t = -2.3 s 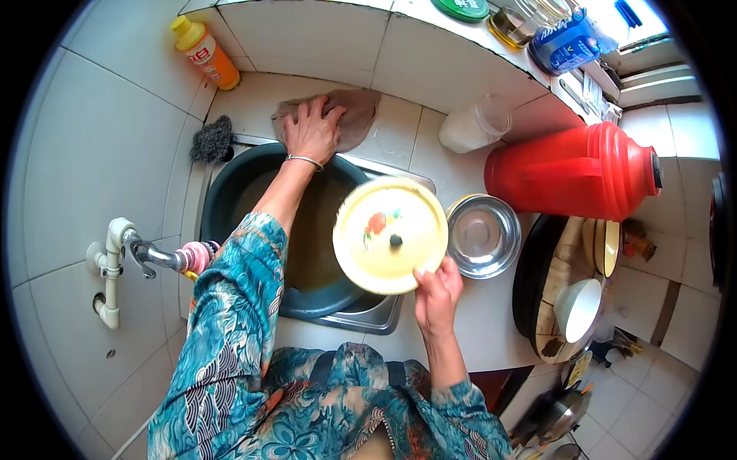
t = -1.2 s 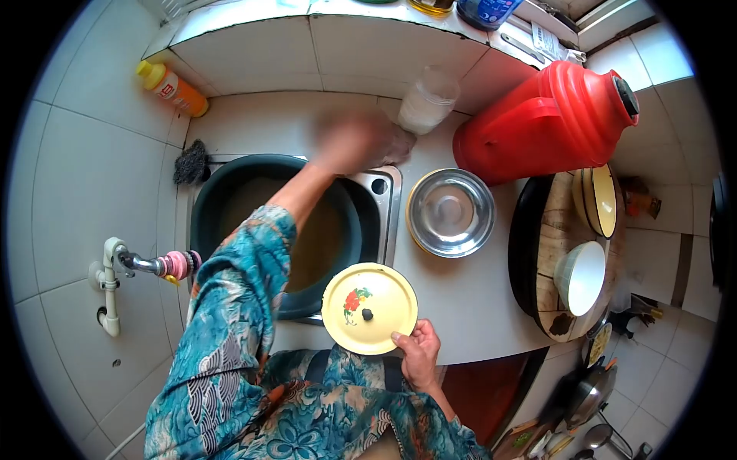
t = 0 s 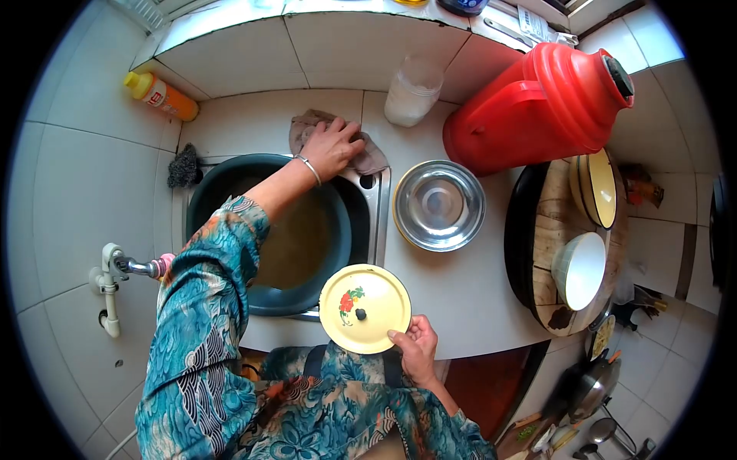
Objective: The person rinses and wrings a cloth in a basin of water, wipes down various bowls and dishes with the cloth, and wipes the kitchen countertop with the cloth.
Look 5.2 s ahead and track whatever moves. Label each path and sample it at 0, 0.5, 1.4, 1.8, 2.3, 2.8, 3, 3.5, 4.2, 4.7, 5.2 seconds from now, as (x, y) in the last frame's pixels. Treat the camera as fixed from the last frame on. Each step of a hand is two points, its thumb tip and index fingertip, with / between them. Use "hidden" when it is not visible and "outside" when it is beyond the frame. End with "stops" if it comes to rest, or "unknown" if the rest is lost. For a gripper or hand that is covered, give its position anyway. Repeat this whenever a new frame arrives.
grey-brown dishcloth: (340, 140) (322, 84) (345, 141) (344, 142) (293, 143) (341, 144) (338, 141) (292, 144) (262, 248) (260, 245) (275, 259)
yellow enamel dish with floral lid: (365, 308) (362, 310) (358, 308) (358, 306) (357, 303) (359, 306) (362, 307) (348, 301) (319, 126) (331, 116) (336, 117)
left hand: (349, 152)/(353, 147) (302, 90)/(306, 80) (366, 155)/(384, 144) (360, 158)/(381, 152) (311, 149)/(319, 148) (381, 177)/(394, 175) (380, 170)/(394, 166) (308, 144)/(314, 136) (248, 243)/(253, 231) (254, 235)/(245, 214) (266, 256)/(263, 246)
right hand: (392, 330)/(401, 325) (389, 331)/(398, 325) (385, 329)/(394, 324) (385, 329)/(395, 323) (385, 325)/(396, 319) (386, 330)/(395, 322) (389, 332)/(399, 323) (379, 324)/(388, 315) (348, 150)/(358, 147) (357, 138)/(364, 138) (280, 269)/(278, 232)

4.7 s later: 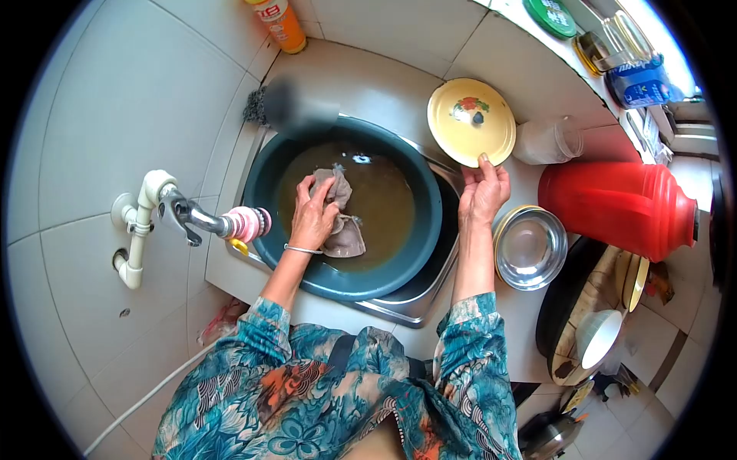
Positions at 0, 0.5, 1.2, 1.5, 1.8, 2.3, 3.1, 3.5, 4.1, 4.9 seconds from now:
grey-brown dishcloth: (337, 219) (348, 238) (344, 220) (336, 222) (325, 214) (328, 231) (342, 232) (339, 222) (329, 228) (347, 224)
left hand: (334, 205)/(330, 179) (338, 230)/(336, 218) (303, 239)/(297, 211) (323, 245)/(310, 228) (318, 221)/(346, 219) (330, 223)/(341, 220) (320, 235)/(309, 223) (326, 214)/(343, 220) (348, 219)/(360, 217) (317, 234)/(309, 207)
right hand: (486, 155)/(489, 157) (353, 251)/(365, 212) (380, 215)/(393, 178) (365, 223)/(366, 207) (324, 234)/(334, 237) (296, 263)/(316, 269) (369, 224)/(380, 209) (317, 263)/(325, 257) (318, 238)/(330, 241) (367, 230)/(383, 216)

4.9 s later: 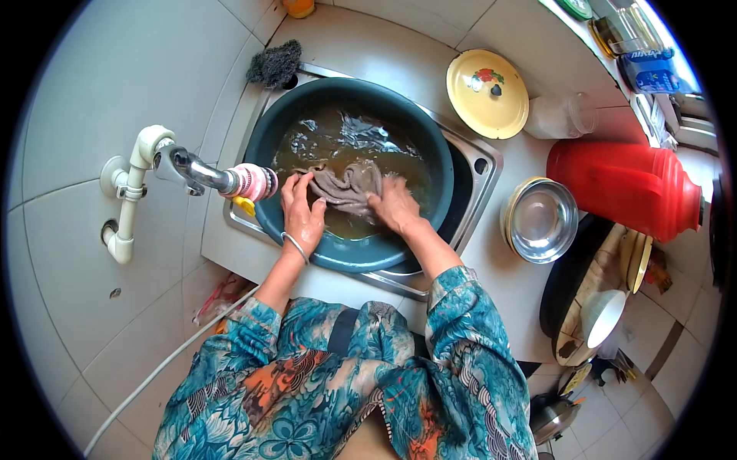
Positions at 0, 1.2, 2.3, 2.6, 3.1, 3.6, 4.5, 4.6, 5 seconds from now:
grey-brown dishcloth: (348, 190) (373, 197) (386, 200) (378, 202) (386, 235) (392, 241) (407, 253) (402, 250) (409, 260)
left hand: (316, 200)/(308, 172) (333, 175)/(345, 180) (367, 200)/(411, 186) (368, 207)/(389, 208) (385, 237)/(398, 233) (393, 212)/(390, 187) (392, 261)/(415, 264) (399, 253)/(416, 250) (412, 245)/(407, 239)
right hand: (369, 197)/(385, 184) (411, 212)/(416, 178) (384, 184)/(399, 166) (410, 180)/(409, 164) (386, 217)/(374, 202) (375, 181)/(376, 175) (392, 242)/(383, 227) (388, 233)/(382, 221) (381, 209)/(373, 200)

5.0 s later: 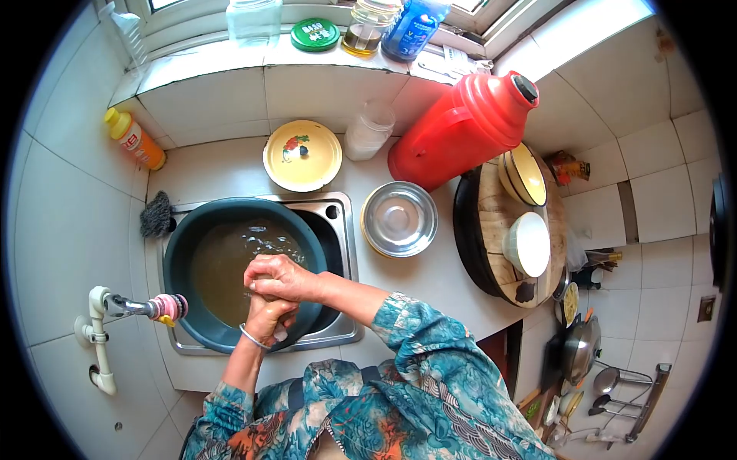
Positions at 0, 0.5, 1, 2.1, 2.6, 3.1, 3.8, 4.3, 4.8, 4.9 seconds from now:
left hand: (294, 301)/(291, 299) (293, 282)/(280, 267) (244, 347)/(301, 321) (293, 282)/(276, 272) (259, 340)/(306, 319) (262, 341)/(287, 334) (297, 330)/(291, 317) (292, 306)/(287, 308) (298, 306)/(288, 296) (298, 302)/(288, 291)
right hand: (257, 287)/(251, 284) (257, 271)/(252, 260) (263, 282)/(207, 264) (259, 266)/(256, 265) (265, 274)/(218, 271) (254, 327)/(242, 318) (259, 319)/(249, 315) (259, 314)/(252, 311) (260, 303)/(256, 299) (261, 302)/(256, 298)

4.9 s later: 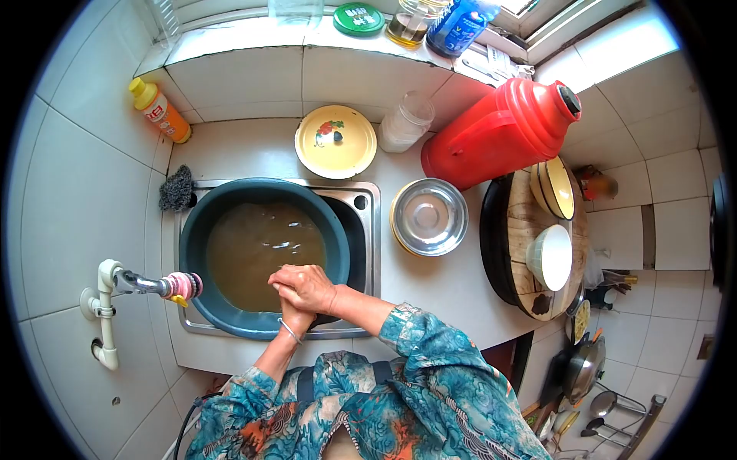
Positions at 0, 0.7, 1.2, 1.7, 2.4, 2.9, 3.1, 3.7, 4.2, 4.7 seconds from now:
grey-brown dishcloth: hidden hidden hidden hidden (320, 293) (325, 305) (343, 302) (355, 350) (356, 310) (374, 343)
left hand: (316, 291)/(307, 278) (316, 287)/(307, 277) (318, 282)/(306, 272) (320, 284)/(303, 280) (329, 309)/(315, 283) (297, 289)/(312, 280) (338, 325)/(323, 291) (365, 397)/(368, 364) (295, 303)/(294, 293) (302, 331)/(329, 322)
right hand: (279, 288)/(275, 283) (281, 273)/(277, 269) (289, 266)/(285, 262) (299, 259)/(295, 257) (329, 295)/(322, 274) (349, 316)/(339, 278) (353, 292)/(362, 261) (399, 324)/(399, 306) (398, 326)/(391, 311) (344, 379)/(320, 377)

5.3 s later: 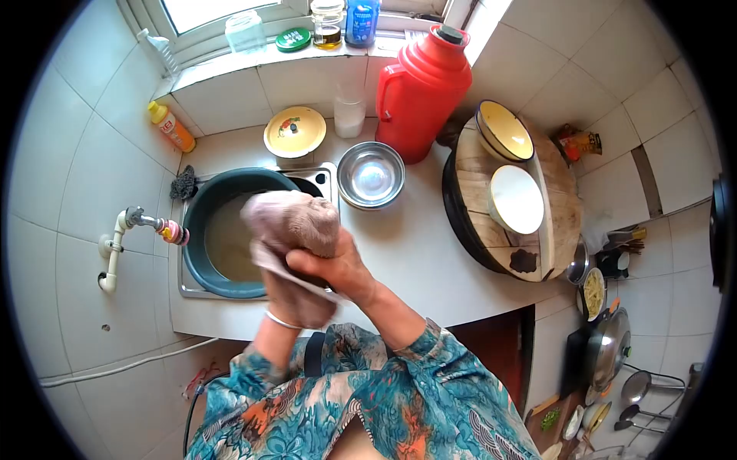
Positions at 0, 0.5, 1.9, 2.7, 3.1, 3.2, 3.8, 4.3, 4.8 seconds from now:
grey-brown dishcloth: (295, 242) (398, 243) (397, 272) (384, 259) (364, 257) (364, 257) (306, 286) (300, 245) (303, 245)
shiny steel bowl: (371, 175) (371, 175) (361, 185) (274, 199) (269, 214) (268, 218) (288, 245) (308, 272) (282, 223)
left hand: (265, 233)/(280, 210) (406, 265)/(396, 223) (339, 196)/(340, 191) (279, 218)/(255, 180) (272, 239)/(257, 198) (272, 243)/(256, 202) (305, 262)/(302, 227) (277, 241)/(288, 226) (261, 229)/(247, 198)
right hand: (301, 253)/(303, 204) (379, 256)/(378, 235) (401, 255)/(398, 254) (380, 273)/(384, 251) (368, 276)/(368, 258) (366, 277)/(365, 258) (295, 265)/(278, 227) (303, 223)/(302, 213) (315, 224)/(316, 212)

